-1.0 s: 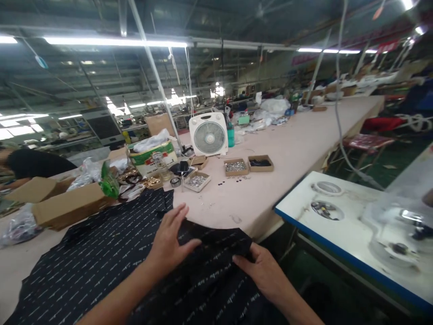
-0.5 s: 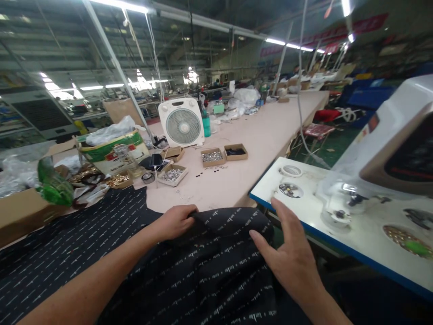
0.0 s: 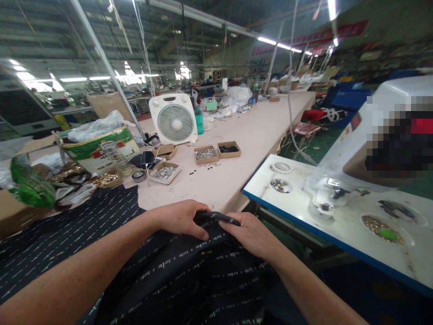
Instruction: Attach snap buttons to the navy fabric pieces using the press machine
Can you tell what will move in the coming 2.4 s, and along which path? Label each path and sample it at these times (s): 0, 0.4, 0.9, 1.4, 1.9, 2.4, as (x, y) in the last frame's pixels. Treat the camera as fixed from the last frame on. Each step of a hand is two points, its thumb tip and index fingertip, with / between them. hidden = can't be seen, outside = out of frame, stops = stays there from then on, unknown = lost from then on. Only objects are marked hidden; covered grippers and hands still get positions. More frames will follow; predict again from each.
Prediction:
navy printed fabric piece: (193, 274) (203, 269) (205, 263) (213, 265) (221, 270) (231, 268)
left hand: (207, 237)/(214, 224) (202, 228)/(207, 229) (201, 243)/(204, 237) (209, 244)/(213, 244) (215, 245)/(224, 241) (225, 250)/(232, 241)
right hand: (221, 223)/(225, 235) (219, 237)/(226, 239) (222, 228)/(221, 230) (229, 229)/(231, 235) (238, 242)/(239, 240) (239, 229)/(238, 232)

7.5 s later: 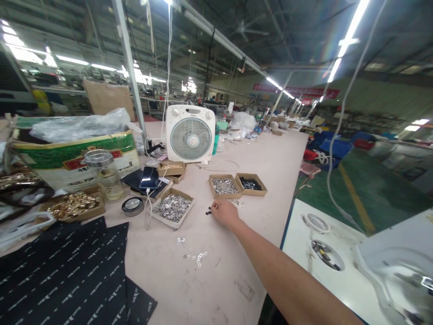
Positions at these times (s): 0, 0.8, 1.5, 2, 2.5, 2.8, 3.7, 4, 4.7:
small snap button: (211, 209) (232, 234) outside outside outside outside hidden hidden hidden
right hand: (214, 208)/(212, 209) (236, 235)/(234, 238) outside outside outside outside outside outside outside

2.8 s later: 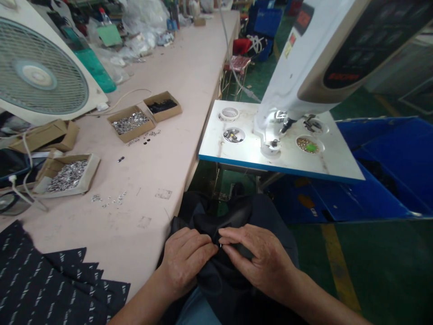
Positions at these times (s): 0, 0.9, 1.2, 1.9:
navy printed fabric piece: (223, 257) (216, 252) (215, 248) (215, 259)
left hand: (211, 255)/(218, 249) (211, 244)/(216, 244) (212, 245)/(215, 245) (218, 251)/(217, 251)
right hand: (228, 245)/(220, 234) (223, 271)/(210, 231) (229, 250)/(209, 226) (224, 247)/(212, 226)

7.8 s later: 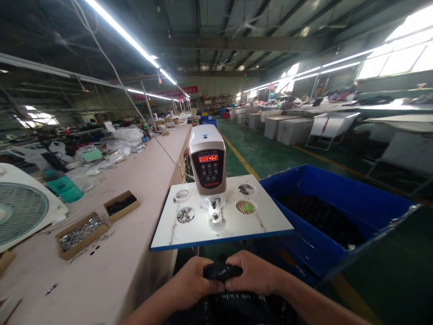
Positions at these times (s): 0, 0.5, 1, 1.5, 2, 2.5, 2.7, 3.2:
navy printed fabric piece: (227, 296) (223, 264) (222, 238) (220, 238) (219, 239) stops
left hand: (226, 290)/(216, 288) (220, 239)/(221, 241) (218, 217)/(219, 219) (215, 213)/(216, 214) (214, 214)/(212, 215) stops
right hand: (229, 289)/(236, 284) (218, 235)/(224, 244) (217, 212)/(223, 218) (216, 208)/(220, 213) (216, 209)/(218, 212) stops

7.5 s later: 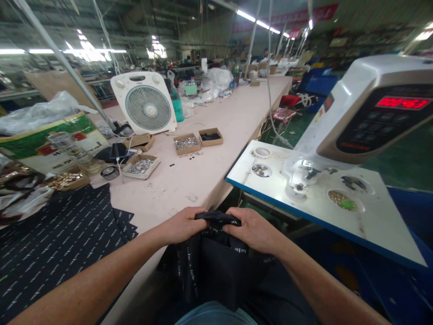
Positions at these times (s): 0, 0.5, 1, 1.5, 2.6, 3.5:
navy printed fabric piece: (216, 260) (209, 243) (213, 238) (203, 247) (199, 220) (196, 233)
left hand: (208, 225)/(210, 228) (209, 219)/(211, 221) (205, 214)/(208, 217) (204, 237)/(209, 231) (201, 214)/(206, 215) (195, 222)/(201, 219)
right hand: (226, 227)/(227, 228) (212, 237)/(207, 216) unknown

